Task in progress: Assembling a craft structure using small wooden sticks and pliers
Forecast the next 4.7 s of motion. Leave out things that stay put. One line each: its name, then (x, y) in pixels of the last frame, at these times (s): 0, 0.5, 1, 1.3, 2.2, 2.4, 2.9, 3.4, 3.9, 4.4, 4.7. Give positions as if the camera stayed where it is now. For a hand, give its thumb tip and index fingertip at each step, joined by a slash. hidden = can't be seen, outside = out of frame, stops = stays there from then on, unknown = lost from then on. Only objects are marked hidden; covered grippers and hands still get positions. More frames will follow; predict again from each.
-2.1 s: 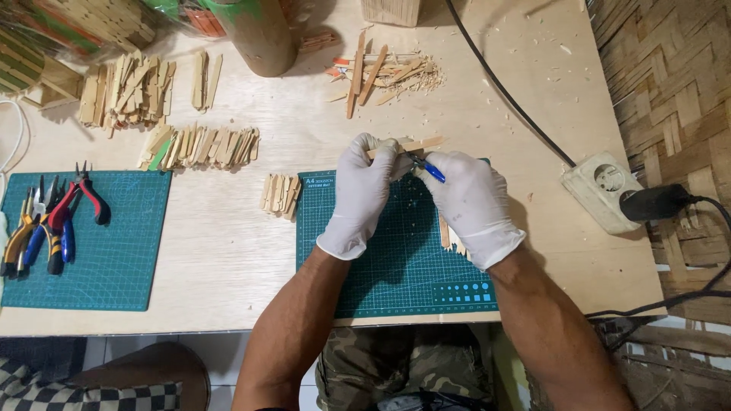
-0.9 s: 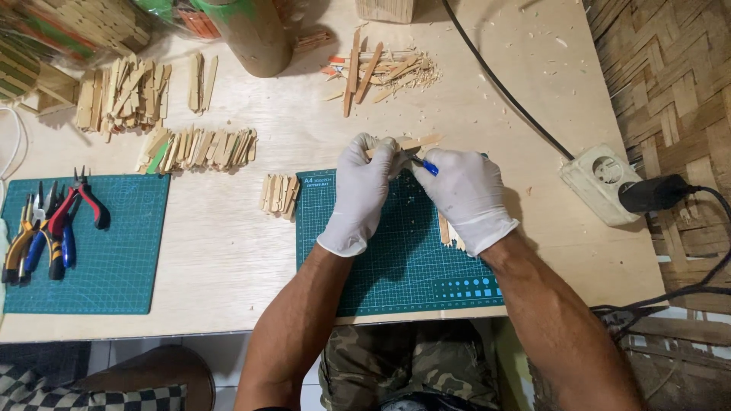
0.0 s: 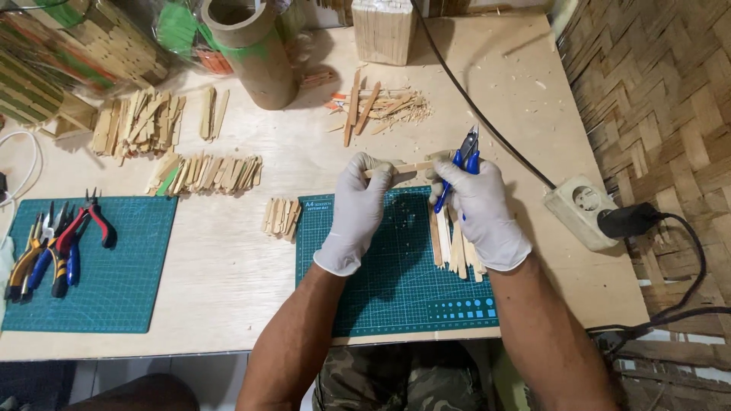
blue-handled cutting pliers: (464, 160) (482, 152) (456, 163) (455, 162) (494, 148) (504, 149) (502, 151) (504, 152) (501, 154) (439, 172) (423, 184)
pale notched wooden stick: (408, 168) (413, 156) (388, 161) (382, 152) (438, 168) (444, 160) (446, 159) (446, 158) (442, 161) (408, 135) (413, 136)
tan pointed wooden stick: (408, 168) (413, 156) (388, 161) (382, 152) hidden hidden hidden hidden hidden hidden hidden
left hand: (391, 167)/(387, 173) (416, 180)/(409, 159) (412, 162)/(412, 163) (405, 162)/(409, 168) (433, 201)/(422, 169) (425, 190)/(418, 168) (422, 187)/(420, 176) (426, 184)/(428, 175) (420, 181)/(424, 175) (390, 165)/(397, 162) (393, 167)/(400, 165)
right hand: (425, 155)/(437, 165) (442, 148)/(450, 153) (419, 160)/(426, 163) (414, 160)/(424, 157) (450, 137)/(460, 142) (465, 136)/(470, 146) (465, 138)/(471, 150) (465, 136)/(471, 149) (459, 142)/(468, 153) (415, 160)/(418, 169) (406, 182)/(411, 172)

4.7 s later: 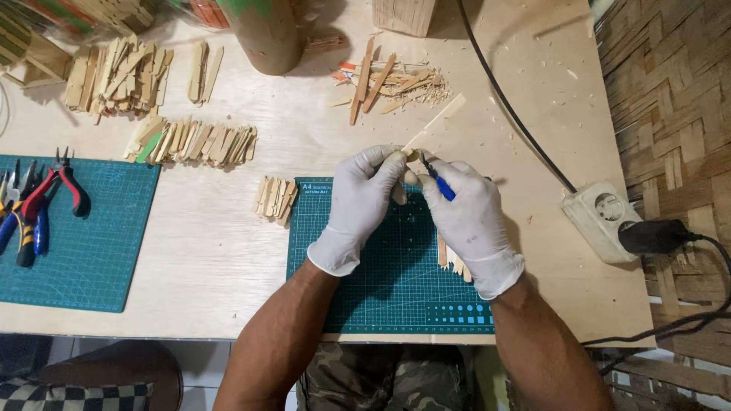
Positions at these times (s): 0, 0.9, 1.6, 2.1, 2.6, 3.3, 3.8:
pale notched wooden stick: (433, 123) (436, 139) stops
left hand: (406, 157)/(413, 155) (409, 165)/(417, 163) (411, 170)/(418, 164) (407, 170)/(417, 166) stops
right hand: (418, 175)/(424, 163) (416, 182)/(420, 172) (413, 182)/(420, 187) (410, 178)/(421, 191) (414, 177)/(424, 192) stops

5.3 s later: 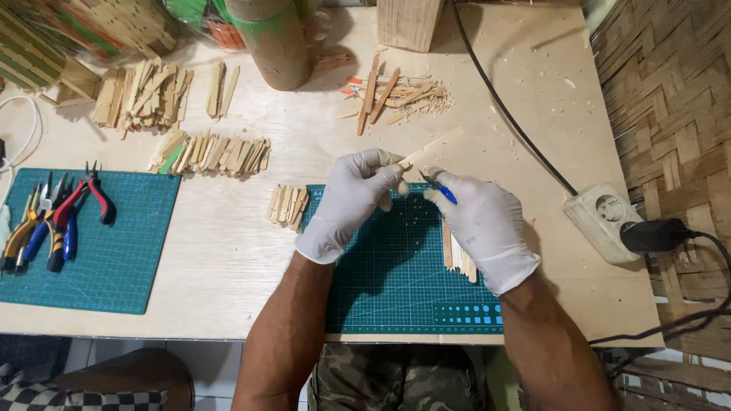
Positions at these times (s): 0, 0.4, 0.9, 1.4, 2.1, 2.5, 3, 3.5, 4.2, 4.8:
blue-handled cutting pliers: (442, 188) (438, 189) (438, 191) (437, 192) (434, 190) (432, 189) (434, 189) (434, 188) (470, 169) (503, 163)
pale notched wooden stick: (429, 148) (434, 158) (433, 164) (433, 164) (429, 164) (429, 163) (434, 167) (437, 166) (427, 150) (437, 172)
left hand: (404, 171)/(410, 166) (406, 179)/(413, 174) (404, 182)/(412, 181) (405, 182)/(412, 179) (405, 186)/(409, 184) (401, 186)/(407, 185) (406, 188)/(412, 189) (407, 187)/(412, 191) (401, 175)/(405, 171) (413, 180)/(417, 174)
right hand: (430, 193)/(434, 180) (426, 194)/(432, 188) (427, 196)/(435, 192) (426, 197)/(432, 192) (426, 198)/(435, 193) (420, 195)/(439, 198) (425, 192)/(446, 196) (428, 191)/(444, 197) (448, 162)/(447, 160) (451, 155)/(465, 144)

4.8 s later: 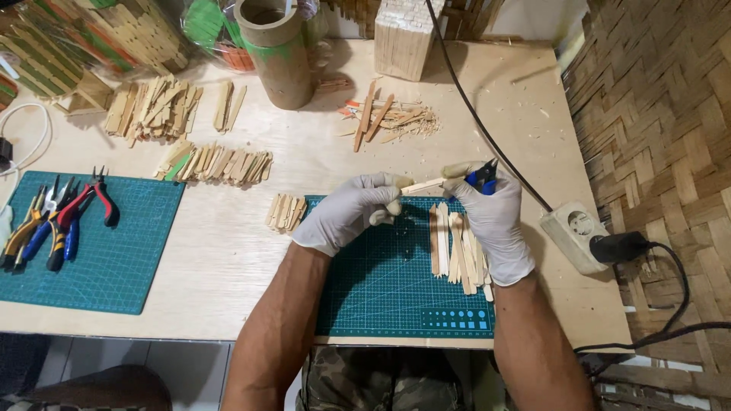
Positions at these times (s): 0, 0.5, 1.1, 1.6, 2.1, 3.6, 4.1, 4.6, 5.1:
blue-handled cutting pliers: (483, 178) (468, 181) (455, 180) (457, 182) (455, 182) (443, 208) (476, 186) (479, 174) (432, 199)
pale notched wooden stick: (425, 185) (417, 169) (398, 170) (422, 191) (419, 185) (427, 164) (437, 165) (441, 169) (434, 164)
tan pointed wooden stick: hidden (417, 169) (398, 170) (422, 191) (418, 185) (389, 171) (374, 172) (379, 175) (370, 174)
left hand: (404, 192)/(407, 186) (416, 182)/(413, 165) (407, 169)/(410, 175) (431, 194)/(430, 195) (420, 194)/(424, 201) (415, 180)/(415, 175) (411, 173)/(412, 170) (413, 178)/(415, 175) (401, 176)/(397, 183)
right hand: (438, 170)/(450, 161) (437, 165)/(443, 173) (419, 175)/(428, 178) (423, 180)/(431, 182) (425, 178)/(432, 192) (412, 190)/(419, 183) (438, 173)/(446, 173) (445, 162)/(456, 168) (410, 192)/(420, 201)

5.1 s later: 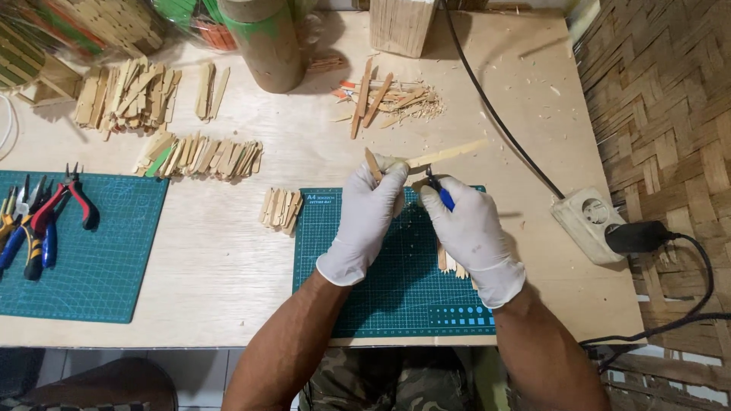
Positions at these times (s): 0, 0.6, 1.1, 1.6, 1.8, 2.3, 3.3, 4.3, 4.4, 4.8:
blue-handled cutting pliers: (441, 191) (445, 193) (447, 192) (446, 192) (445, 192) (446, 192) (435, 182) (468, 169) stops
pale notched wooden stick: (444, 154) (446, 167) (449, 173) (448, 174) (446, 173) (449, 174) (441, 169) (455, 156) (456, 159) (464, 164)
tan pointed wooden stick: (373, 167) (382, 169) (385, 171) (384, 170) (385, 170) (386, 172) (384, 168) (385, 166) (385, 166) (391, 168)
left hand: (408, 168)/(404, 175) (413, 173)/(408, 175) (413, 177)/(409, 177) (412, 178)/(409, 178) (413, 177)/(410, 178) (416, 176)/(413, 179) (413, 170)/(408, 172) (420, 168)/(420, 173) (421, 170)/(421, 176) (429, 175)/(425, 181)
right hand: (417, 185)/(428, 193) (425, 187)/(435, 192) (426, 190)/(441, 200) (428, 193)/(442, 202) (425, 191)/(439, 200) (413, 194)/(444, 210) (427, 185)/(443, 199) (421, 165)/(430, 161) (423, 167)/(432, 164) (429, 178)/(436, 160)

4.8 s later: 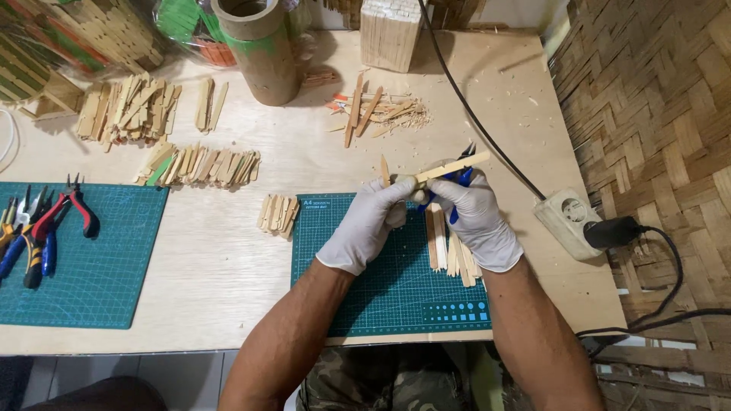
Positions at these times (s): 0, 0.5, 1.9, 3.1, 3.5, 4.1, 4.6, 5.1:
blue-handled cutting pliers: (459, 175) (433, 182) (417, 188) (415, 188) (413, 188) (454, 167) (481, 163) (453, 172)
pale notched wooden stick: (451, 167) (431, 151) (435, 151) (431, 150) (427, 151) (419, 150) (429, 148) (404, 147)
tan pointed wooden stick: (384, 171) (369, 168) (372, 174) (371, 177) (370, 176) (360, 169) (377, 149) (373, 159)
left hand: (419, 177)/(416, 183) (398, 165)/(399, 170) (406, 170)/(403, 165) (407, 172)/(403, 170) (409, 169)/(403, 170) (397, 161)/(394, 165) (375, 154)/(400, 150) (378, 155)/(384, 147)
right hand: (420, 181)/(426, 164) (410, 178)/(419, 201) (410, 183)/(407, 188) (412, 186)/(411, 192) (407, 183)/(411, 200) (426, 153)/(431, 165) (453, 151)/(465, 159) (418, 167)/(423, 161)

